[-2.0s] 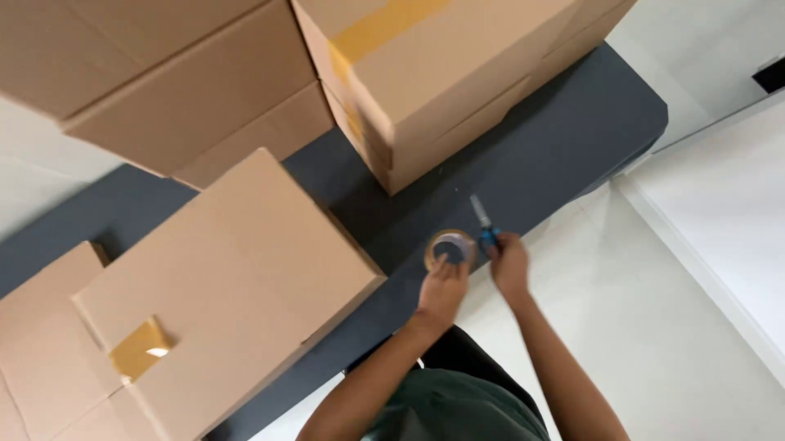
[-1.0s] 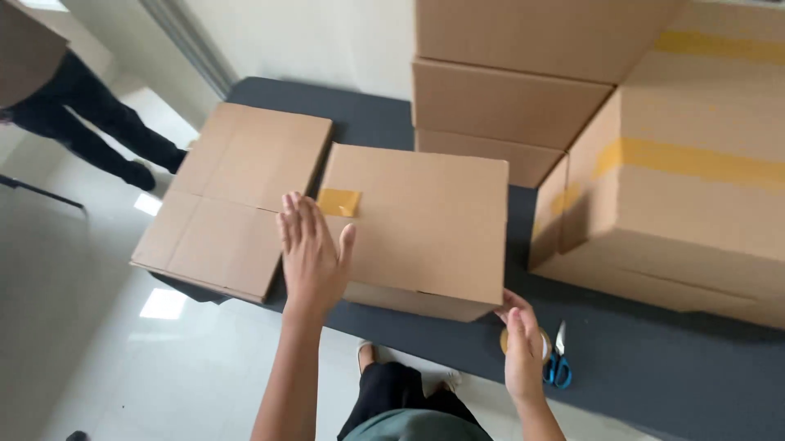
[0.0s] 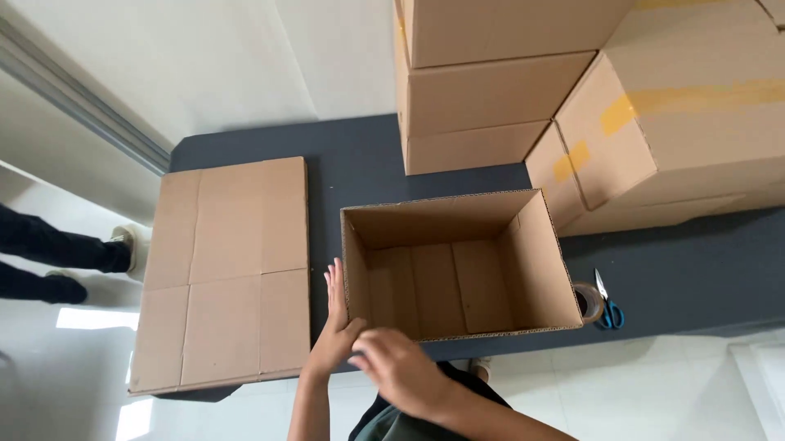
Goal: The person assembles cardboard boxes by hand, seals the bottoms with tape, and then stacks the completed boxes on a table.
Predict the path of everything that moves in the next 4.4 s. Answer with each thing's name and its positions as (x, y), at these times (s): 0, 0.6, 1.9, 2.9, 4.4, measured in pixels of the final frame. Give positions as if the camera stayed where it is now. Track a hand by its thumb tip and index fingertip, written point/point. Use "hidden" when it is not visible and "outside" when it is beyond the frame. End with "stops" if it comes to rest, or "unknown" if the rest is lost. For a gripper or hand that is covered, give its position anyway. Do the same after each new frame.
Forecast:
roll of tan packing tape: (586, 303) (586, 303) (586, 303) (586, 303) (606, 273)
left hand: (358, 319)/(337, 263) (435, 341)/(389, 258) (518, 305)/(488, 270) (511, 303)/(495, 268) (481, 300)/(472, 271)
right hand: (351, 361)/(358, 350) (548, 274)/(546, 250) (550, 244)/(562, 214) (507, 276)/(507, 247) (602, 301)/(605, 291)

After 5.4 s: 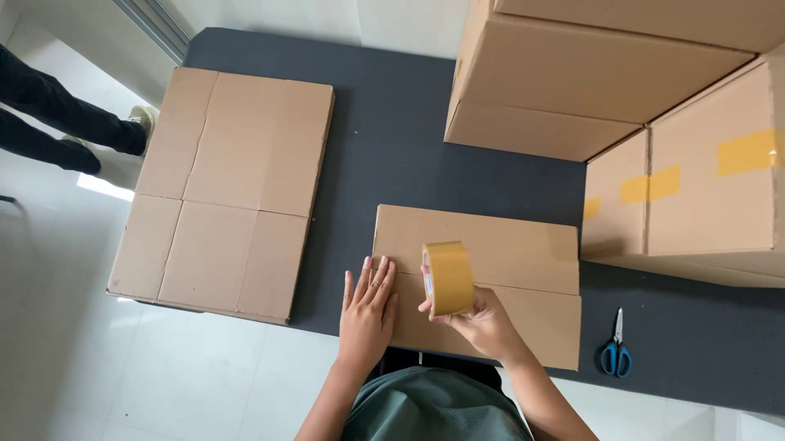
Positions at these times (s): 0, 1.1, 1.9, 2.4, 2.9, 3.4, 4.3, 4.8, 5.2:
roll of tan packing tape: (448, 278) (416, 284) (411, 286) (408, 289) (406, 284) (403, 283) (473, 295) (466, 291) (464, 288)
left hand: (394, 295)/(393, 264) (428, 290)/(426, 267) (419, 295)/(416, 281) (413, 292)/(412, 288) (392, 283)/(399, 287) (396, 285)/(393, 271) (318, 257)/(321, 262) (334, 261)/(333, 266) (354, 260)/(352, 266)
right hand: (431, 315)/(422, 310) (416, 296)/(411, 304) (417, 302)/(407, 303) (415, 299)/(405, 297) (404, 307)/(398, 292) (400, 307)/(401, 279) (498, 282)/(499, 270) (497, 280)/(491, 261) (497, 281)/(492, 259)

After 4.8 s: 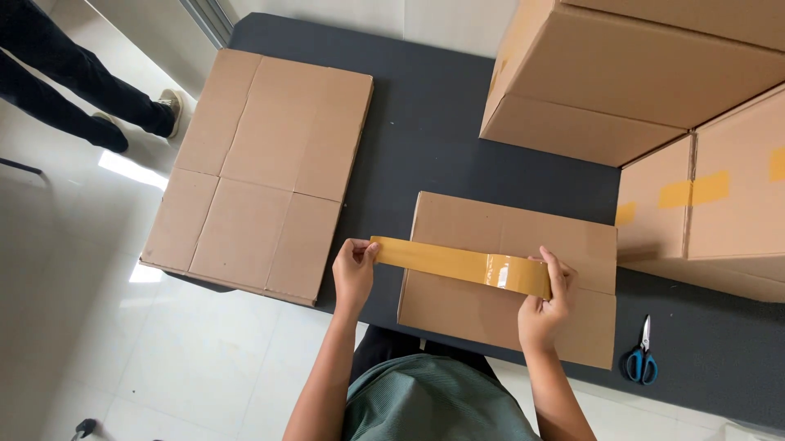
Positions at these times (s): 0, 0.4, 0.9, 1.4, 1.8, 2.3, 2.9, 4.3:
brown cardboard box: (510, 278) (510, 278) (509, 276) (522, 277) (530, 278) (536, 279) (542, 287) (510, 281)
roll of tan packing tape: (519, 274) (516, 272) (522, 271) (530, 274) (532, 277) (694, 315) (654, 310) (624, 303)
left hand: (376, 242)/(373, 248) (391, 246)/(387, 251) (395, 250)/(397, 231) (455, 299)/(425, 214) (457, 302)/(449, 220) (456, 301)/(455, 214) (455, 302)/(440, 224) (442, 251)/(403, 235)
right hand: (544, 270)/(541, 249) (543, 271)/(542, 248) (544, 273)/(545, 250) (539, 279)/(543, 254) (539, 284)/(541, 255) (689, 315)/(694, 297) (652, 315)/(653, 292) (592, 299)/(572, 290)

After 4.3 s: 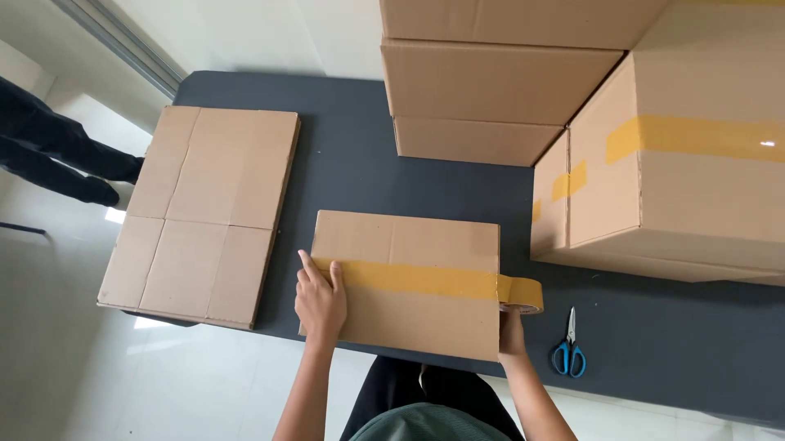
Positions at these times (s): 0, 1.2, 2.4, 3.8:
brown cardboard box: (405, 284) (345, 243) (375, 234) (386, 246)
roll of tan packing tape: (521, 295) (330, 230) (384, 221) (388, 219)
blue-handled scissors: (569, 347) (569, 347) (569, 347) (505, 345)
left hand: (331, 263)/(301, 252) (276, 268)/(271, 218) (359, 278)/(327, 220) (327, 186)/(355, 176)
right hand: (502, 295)/(488, 289) (398, 260)/(387, 206) (411, 244)/(443, 212) (480, 371)/(483, 346)

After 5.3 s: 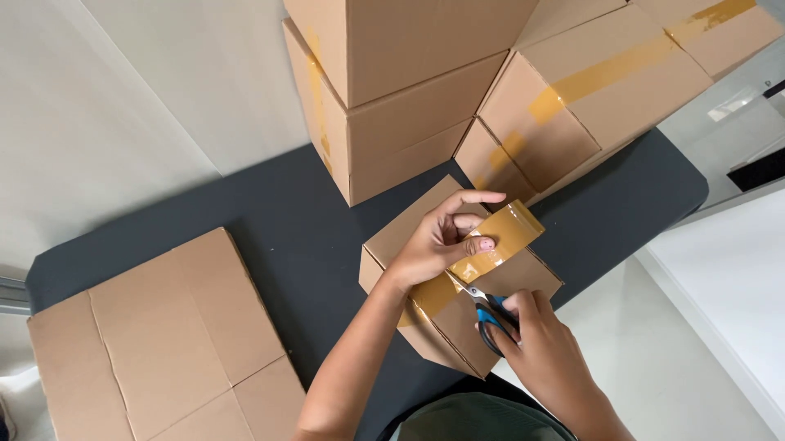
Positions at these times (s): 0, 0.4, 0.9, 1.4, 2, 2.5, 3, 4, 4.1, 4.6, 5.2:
roll of tan packing tape: (503, 233) (506, 235) (504, 230) (504, 230) (504, 229) (512, 231) (504, 223) (500, 225) (499, 224) (485, 205) (596, 237)
blue-handled scissors: (486, 304) (489, 305) (484, 301) (483, 298) (482, 297) (487, 293) (498, 301) (498, 297) (497, 296) (545, 277) (582, 260)
left hand: (491, 243)/(502, 198) (492, 246)/(501, 200) (489, 240)/(496, 194) (490, 241)/(497, 194) (489, 239)/(493, 194) (493, 245)/(492, 195) (484, 237)/(475, 186) (481, 238)/(469, 184) (480, 236)/(468, 183) (469, 197)/(460, 169) (614, 245)/(614, 221)
right hand: (487, 327)/(508, 320) (496, 326)/(517, 320) (492, 326)/(510, 315) (493, 321)/(512, 313) (494, 319)/(512, 311) (495, 318)/(520, 308) (502, 326)/(527, 311) (518, 319)/(524, 311) (516, 316)/(524, 309) (553, 304)/(568, 288) (591, 273)/(593, 277)

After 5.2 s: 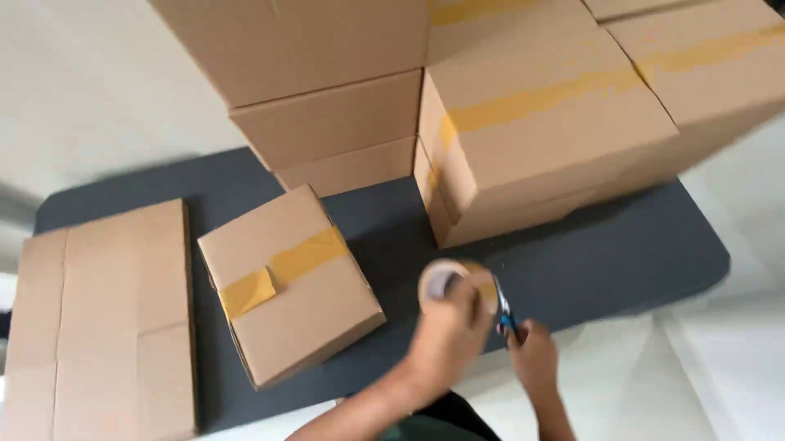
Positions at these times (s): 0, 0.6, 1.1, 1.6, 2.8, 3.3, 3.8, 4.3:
brown cardboard box: (290, 284) (290, 284) (290, 284) (277, 274) (349, 260) (339, 262) (406, 206) (600, 112)
roll of tan packing tape: (456, 289) (429, 314) (427, 322) stops
blue-handled scissors: (505, 314) (470, 296) (470, 300) stops
left hand: (475, 304)/(482, 277) (451, 323)/(450, 305) (312, 382)/(281, 330) (294, 318)/(238, 259) (302, 333)/(319, 333) (257, 395)/(255, 375) (290, 408)/(211, 364) (460, 276)/(374, 209)
right hand: (507, 331)/(510, 336) (483, 310)/(488, 305) (391, 265)/(383, 238) (245, 311)/(230, 256) (308, 327)/(293, 265) (430, 306)/(404, 240) unknown

